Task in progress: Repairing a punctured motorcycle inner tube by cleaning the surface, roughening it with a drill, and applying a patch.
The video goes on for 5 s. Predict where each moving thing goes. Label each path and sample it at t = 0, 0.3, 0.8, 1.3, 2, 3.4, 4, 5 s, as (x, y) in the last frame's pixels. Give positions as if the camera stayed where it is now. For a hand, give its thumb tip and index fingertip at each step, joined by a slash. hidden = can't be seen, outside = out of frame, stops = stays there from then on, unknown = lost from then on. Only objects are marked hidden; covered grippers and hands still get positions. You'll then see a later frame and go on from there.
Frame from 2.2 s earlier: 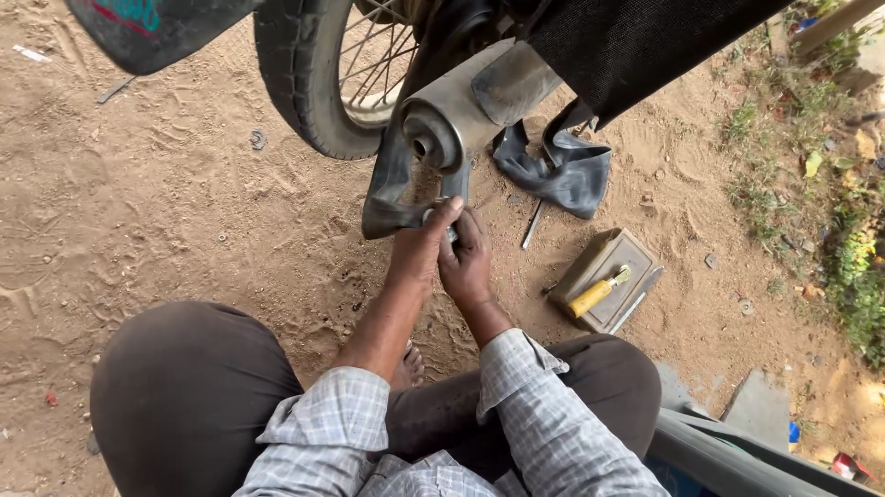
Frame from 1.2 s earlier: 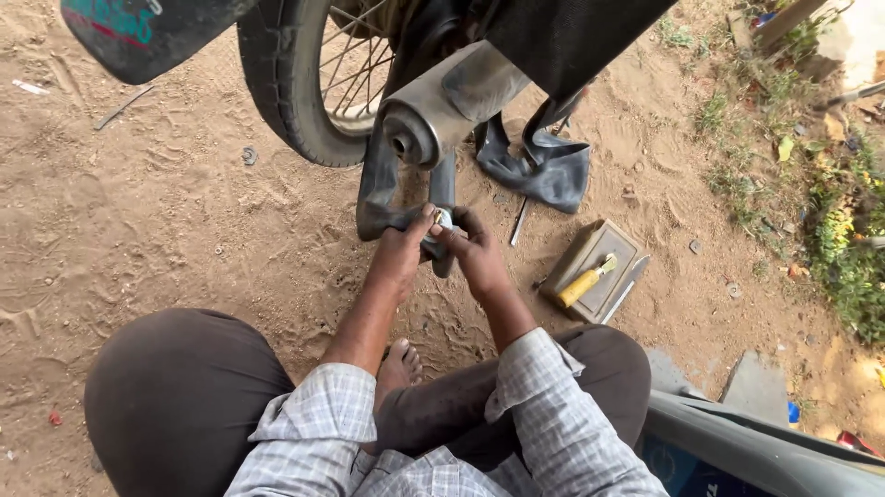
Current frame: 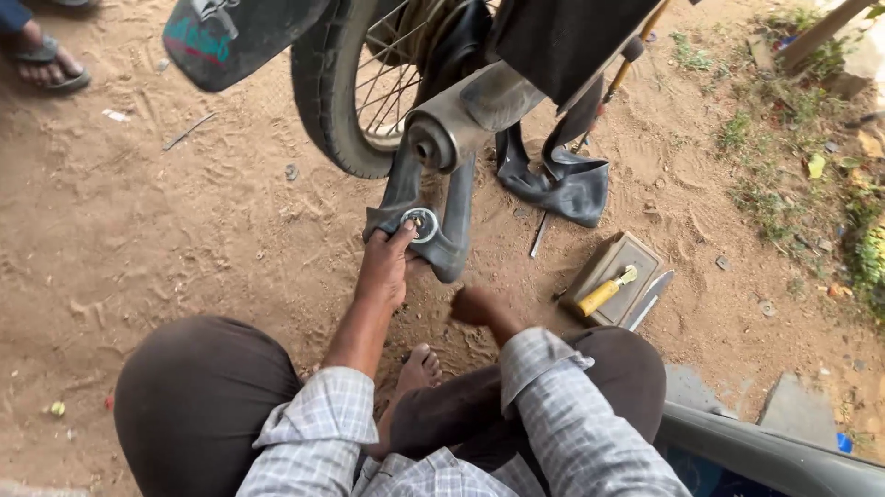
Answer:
black inner tube with valve patch: (419, 226) (458, 235) (425, 206) (445, 240) (451, 236) stops
steel tire lever rod: hidden hidden (503, 299) (479, 279) stops
left hand: (414, 224)/(417, 220) (450, 233)/(457, 229) (423, 214)/(420, 209) (446, 254)/(449, 246) (450, 251)/(453, 242) (448, 230)/(449, 231) stops
right hand: (444, 301)/(452, 286) (428, 279)/(436, 254) (477, 295)/(477, 297) (479, 228)/(461, 227) (467, 244)/(457, 237) (465, 241)/(461, 234) (467, 240)/(466, 226) (467, 239)/(467, 224)

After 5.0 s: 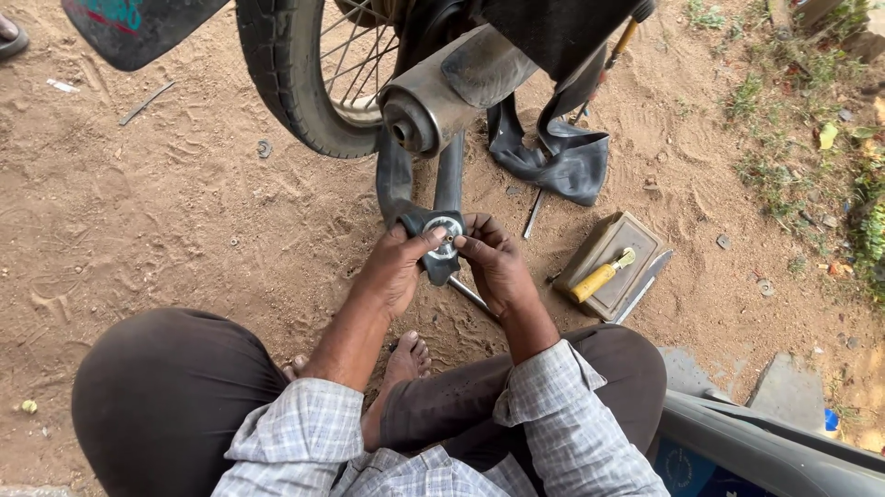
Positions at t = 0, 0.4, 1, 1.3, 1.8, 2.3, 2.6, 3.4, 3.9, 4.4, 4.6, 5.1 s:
black inner tube with valve patch: (440, 232) (440, 233) (439, 234) (438, 235) (449, 234) (444, 236) (449, 233) (452, 236) (454, 234) (450, 229) (447, 216) (425, 206)
left hand: (441, 233)/(441, 233) (449, 239)/(448, 235) (440, 235)/(442, 231) (441, 233)/(442, 228) (444, 243)/(448, 235) (442, 249)/(441, 241) (447, 247)/(447, 236) (444, 239)/(451, 237) (446, 235)/(451, 234) (443, 230)/(450, 229) (429, 219)/(446, 216) (443, 225)/(428, 202)
right hand: (458, 242)/(458, 223) (458, 241)/(460, 225) (456, 242)/(458, 226) (456, 242)/(458, 226) (468, 236)/(469, 220) (457, 251)/(455, 233) (460, 247)/(459, 232) (462, 243)/(461, 229) (463, 243)/(462, 228) (465, 243)/(464, 224) (454, 246)/(478, 202) (473, 243)/(466, 217)

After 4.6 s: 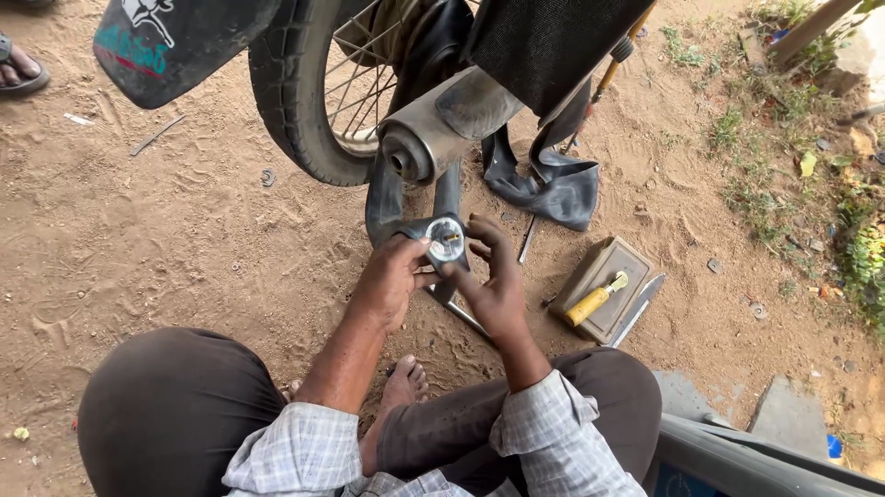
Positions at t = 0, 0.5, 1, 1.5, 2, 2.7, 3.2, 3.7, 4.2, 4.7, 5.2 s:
black inner tube with valve patch: (442, 237) (421, 228) (440, 241) (437, 237) (438, 237) (426, 234) (431, 240) (435, 235) stops
left hand: (425, 241)/(441, 238) (438, 245)/(424, 224) (451, 263)/(446, 246) (443, 253)/(440, 249) (441, 260)/(435, 249) (433, 262)/(440, 254) (437, 264)/(440, 254) (434, 259)/(440, 254) (436, 259)/(443, 250) stops
right hand: (449, 266)/(472, 224) (467, 264)/(461, 239) (470, 264)/(455, 261) (457, 266)/(451, 259) (454, 272)/(455, 268) (446, 276)/(455, 275) (448, 278)/(449, 271) (454, 269)/(452, 267) stops

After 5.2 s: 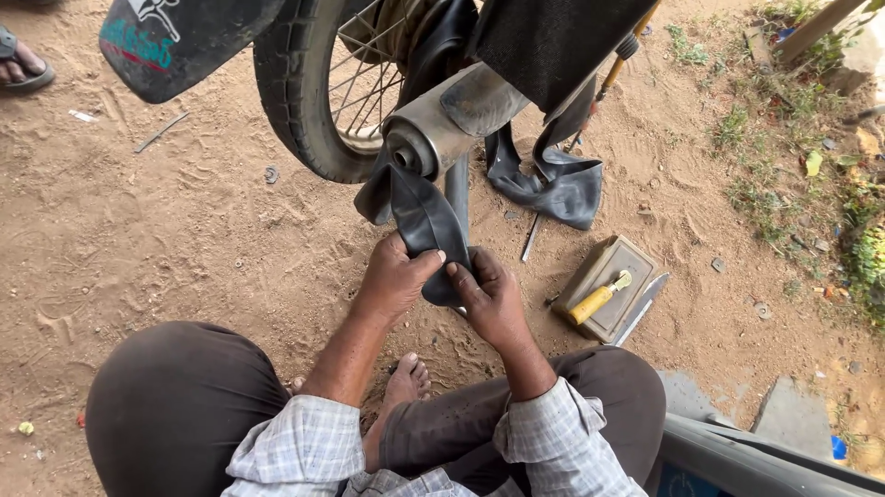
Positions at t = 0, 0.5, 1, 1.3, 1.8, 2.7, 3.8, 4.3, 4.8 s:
black inner tube with valve patch: (433, 232) (446, 231) (456, 233) (454, 234) (453, 232) (455, 231) (440, 233) (385, 230) (381, 257)
left hand: (438, 254)/(442, 244) (445, 255)/(453, 254) (456, 267)/(459, 269) (448, 260)/(460, 269) (453, 262)/(453, 276) (458, 268)/(454, 265) (446, 261)/(450, 241) (399, 240)/(384, 211) (340, 207)/(368, 169)
right hand: (450, 267)/(454, 266) (466, 263)/(465, 254) (471, 264)/(471, 251) (462, 269)/(464, 253) (462, 264)/(466, 245) (469, 266)/(468, 251) (453, 273)/(455, 246) (419, 298)/(411, 278) (426, 302)/(395, 278)

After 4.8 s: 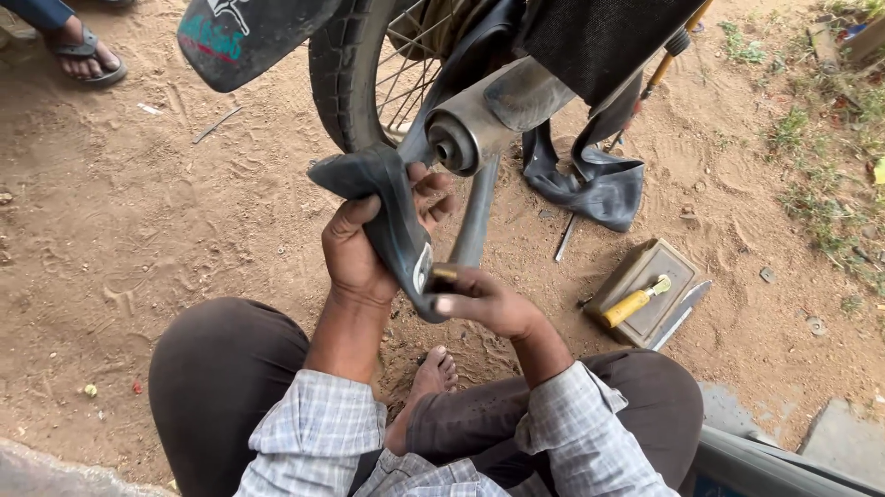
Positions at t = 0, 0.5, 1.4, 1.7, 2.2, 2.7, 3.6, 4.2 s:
black inner tube with valve patch: (409, 248) (451, 198) (479, 155) (486, 159) (482, 161) (473, 158) (473, 149) (471, 159)
yellow-handled patch roller: (633, 302) (633, 302) (633, 302) (633, 302) (640, 309) (578, 253) (484, 202) (478, 220)
left hand: (372, 196)/(400, 161) (438, 171)/(383, 115) (468, 120)/(402, 93) (505, 185)/(485, 124) (487, 184)/(466, 132) (478, 178)/(455, 119) (482, 175)/(457, 117) (467, 168)/(453, 120)
right hand: (451, 294)/(422, 271) (460, 241)/(480, 216) (491, 202)/(505, 189) (499, 202)/(506, 191) (649, 288)/(665, 306) (568, 239)/(563, 231) (476, 196)/(485, 202) (476, 187)/(485, 200)

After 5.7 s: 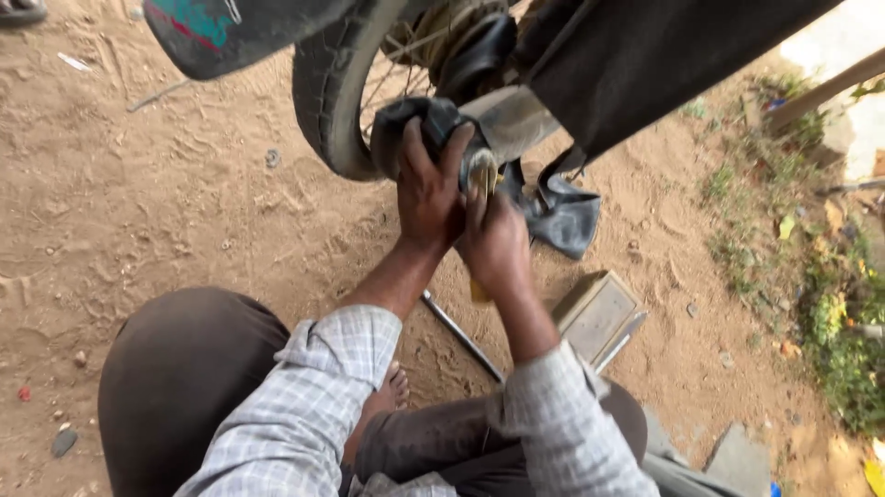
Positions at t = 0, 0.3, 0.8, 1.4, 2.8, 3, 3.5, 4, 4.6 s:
black inner tube with valve patch: (473, 163) (474, 158) (478, 163) (482, 168) stops
yellow-handled patch roller: (480, 225) (479, 219) (473, 240) (498, 240) (493, 263) (497, 254) (504, 253) (501, 254) (513, 242)
left hand: (477, 159)/(462, 120) (483, 159)/(463, 122) (483, 162)/(466, 121) (488, 190)/(467, 120) (493, 184)/(462, 123) (485, 166)/(464, 119) (482, 168)/(465, 122) (483, 168)/(463, 120) (490, 192)/(459, 124)
right hand: (475, 194)/(482, 210) (474, 191)/(480, 205) (465, 209)/(474, 219) (493, 212)/(488, 216) (495, 211)/(471, 227) (495, 210)/(474, 225) (496, 208)/(474, 224) (492, 212)/(469, 228) (504, 202)/(481, 216)

